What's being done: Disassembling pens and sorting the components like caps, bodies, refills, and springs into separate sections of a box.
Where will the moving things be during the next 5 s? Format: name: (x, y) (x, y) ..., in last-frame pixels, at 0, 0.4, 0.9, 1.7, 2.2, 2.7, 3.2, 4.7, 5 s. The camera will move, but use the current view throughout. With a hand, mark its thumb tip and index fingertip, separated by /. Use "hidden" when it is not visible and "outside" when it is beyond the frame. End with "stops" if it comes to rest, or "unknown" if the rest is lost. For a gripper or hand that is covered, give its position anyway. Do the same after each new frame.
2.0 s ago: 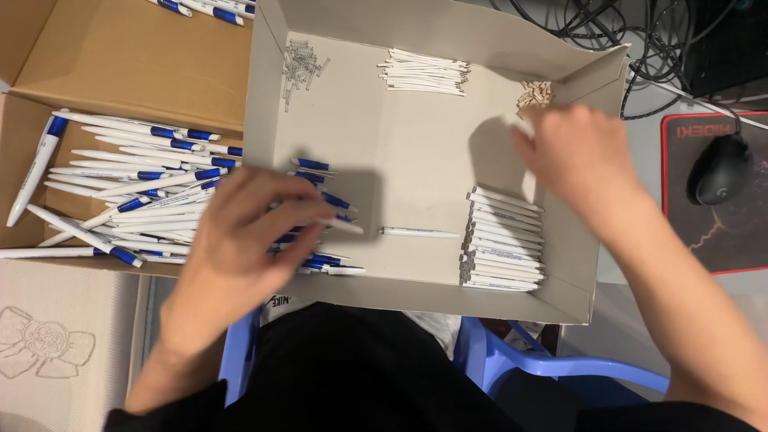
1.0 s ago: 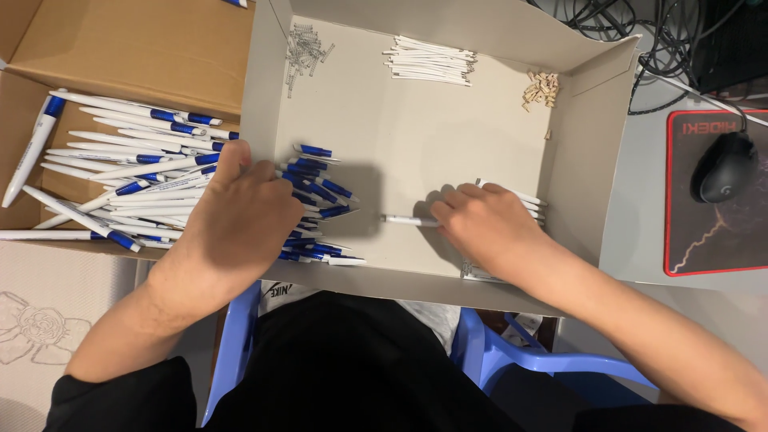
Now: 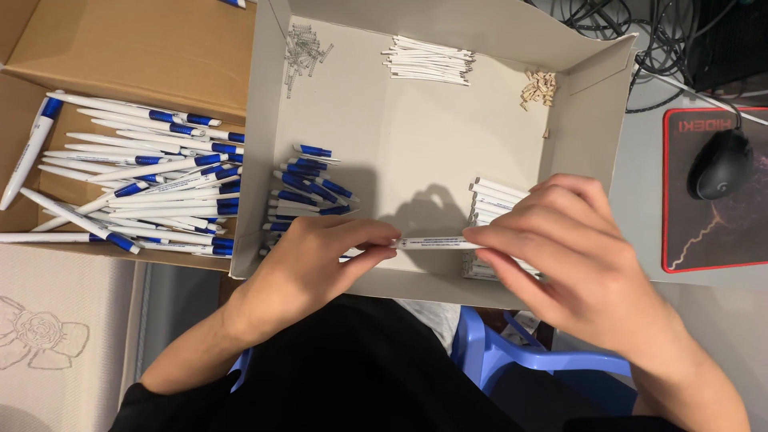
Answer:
white pen barrel: (444, 242) (465, 237) (513, 231) (520, 216) (507, 233) hidden hidden hidden hidden
thin white ink refill: hidden (401, 242) (407, 234) (374, 217) (377, 219) (382, 220) (409, 239) (402, 232) (403, 229)
small metal spring: hidden hidden (426, 233) (401, 215) (402, 217) (410, 218) hidden hidden hidden
left hand: (389, 254)/(396, 240) (387, 253)/(397, 239) (378, 245)/(388, 233) (339, 228)/(343, 216) (342, 231)/(346, 218) (343, 230)/(347, 220) (367, 230)/(361, 233) (362, 227)/(354, 233) (358, 226)/(355, 227)
right hand: (478, 251)/(472, 236) (500, 240)/(501, 234) (563, 228)/(571, 226) (560, 221)/(549, 210) (540, 242)/(541, 236) (533, 242)/(545, 233) (467, 243)/(455, 248) (444, 235)/(449, 238) (451, 231)/(454, 232)

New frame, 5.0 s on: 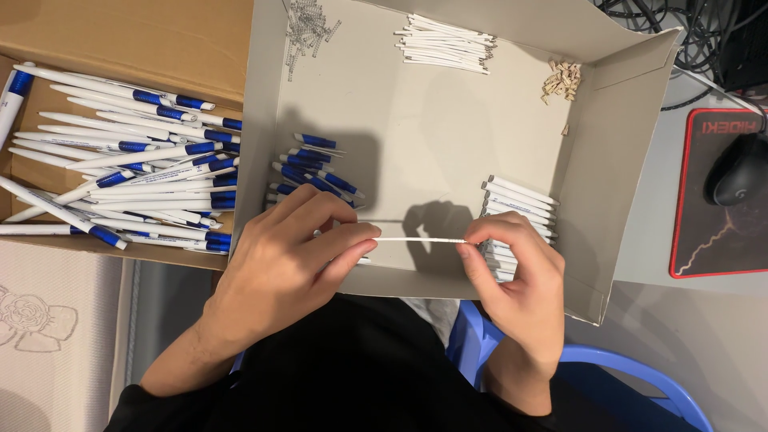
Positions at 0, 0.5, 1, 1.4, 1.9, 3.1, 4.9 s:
thin white ink refill: (415, 239) (415, 240) (406, 171) (451, 38) hidden hidden hidden
small metal spring: hidden hidden (482, 232) (468, 237) (467, 239) hidden hidden
left hand: (366, 235)/(363, 236) (364, 233)/(365, 234) (343, 168)/(343, 181) (343, 50)/(369, 73) (440, 58)/(460, 74) (278, 38)/(291, 49) unknown
right hand: (465, 241)/(469, 243) (476, 240)/(474, 255) (496, 234)/(496, 241) (485, 239)/(485, 248) (483, 238)/(483, 252) (467, 234)/(469, 251) (465, 238)/(465, 254)

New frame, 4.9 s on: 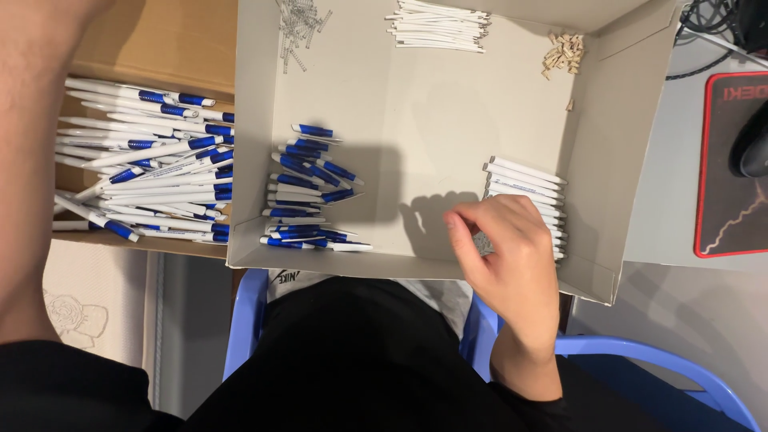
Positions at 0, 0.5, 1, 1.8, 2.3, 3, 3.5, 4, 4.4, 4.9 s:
blue pen cap with white clip: hidden hidden (119, 49) (384, 198) (374, 203) (373, 205) (374, 210) (377, 212) (377, 216) (376, 231)
white pen barrel: hidden hidden (251, 21) (449, 208) (446, 208) (444, 221) (440, 223) (440, 223) (440, 224) (440, 233)
right hand: (455, 213)/(456, 229) (457, 213)/(457, 227) (465, 215)/(459, 225) (474, 211)/(473, 206) (475, 216)/(470, 205) (476, 217)/(472, 252) (472, 221)/(494, 256) (474, 220)/(478, 253) (476, 221)/(488, 254) (479, 231)/(478, 250)

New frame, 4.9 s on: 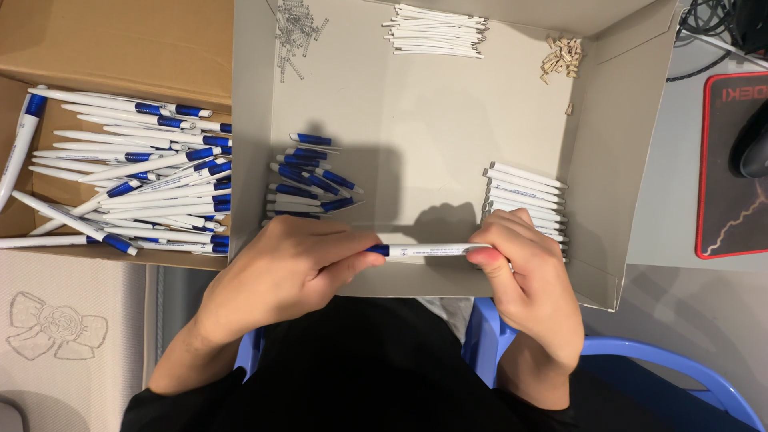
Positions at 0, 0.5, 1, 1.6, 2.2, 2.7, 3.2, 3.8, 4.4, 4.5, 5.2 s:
blue pen cap with white clip: (376, 250) (369, 227) (369, 226) (371, 227) stops
white pen barrel: (440, 250) (435, 234) (435, 229) (433, 229) (432, 229) (429, 230) (429, 230) (428, 231) (424, 230) (424, 233) (433, 232)
left hand: (373, 257)/(339, 267) (375, 234)/(376, 217) stops
right hand: (479, 249)/(478, 266) (477, 229)/(472, 250) (464, 233)/(462, 230) (460, 233)/(457, 234) (457, 232)/(456, 231) (462, 229)/(453, 238) (461, 230)/(444, 228) (460, 228)/(443, 229) (454, 231)/(438, 226) (450, 234)/(444, 237) (443, 240)/(445, 230)

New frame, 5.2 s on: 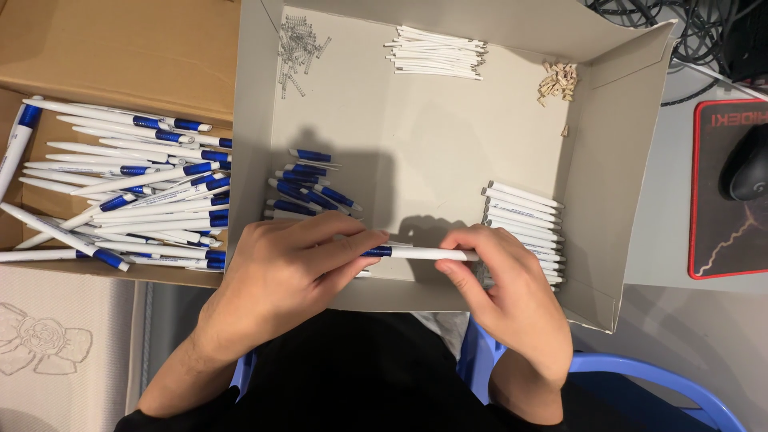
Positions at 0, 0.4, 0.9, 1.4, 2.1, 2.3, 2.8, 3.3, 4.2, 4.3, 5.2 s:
blue pen cap with white clip: (377, 251) (377, 252) (378, 251) (379, 251) (378, 246) (367, 242) (359, 243) (357, 246) (370, 269) (369, 269) (363, 268)
white pen barrel: (433, 253) (428, 254) (423, 256) (431, 256) (436, 253) (443, 252) (447, 252) (446, 256) (416, 262) (418, 262) (531, 231)
left hand: (372, 253)/(378, 237) (370, 253)/(379, 238) (371, 252)/(379, 238) (368, 258)/(379, 239) (368, 254)/(378, 229) (361, 251)/(374, 217) (352, 253)/(368, 222) (353, 251)/(362, 240) (371, 280)/(377, 257) (367, 280)/(376, 258) (356, 266)/(367, 259)
right hand: (443, 262)/(444, 251) (445, 260)/(443, 259) (446, 259)/(442, 260) (438, 271)/(431, 235) (443, 262)/(441, 253) (448, 264)/(447, 252) (452, 261)/(452, 253) (451, 262)/(442, 252) (434, 256)/(416, 254) (433, 257)/(419, 254) (539, 240)/(535, 224)

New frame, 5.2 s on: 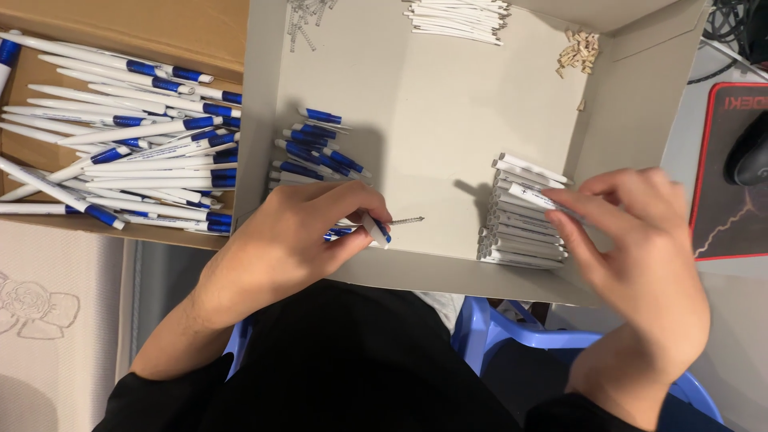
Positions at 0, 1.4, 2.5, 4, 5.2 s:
blue pen cap with white clip: (376, 230) (385, 252) (388, 241) (385, 237) (398, 215)
thin white ink refill: (394, 222) (397, 236) (418, 228) (428, 25) hidden
small metal spring: (408, 221) (411, 238) (436, 243) hidden (359, 92)
left hand: (368, 229)/(381, 220) (378, 236)/(390, 232) (378, 241)/(382, 229) (384, 233)/(387, 223) (384, 224)/(395, 195)
right hand: (552, 210)/(549, 195) (448, 249)/(452, 231) (448, 249)/(445, 241) (434, 38)/(466, 57) (459, 237)/(429, 205)

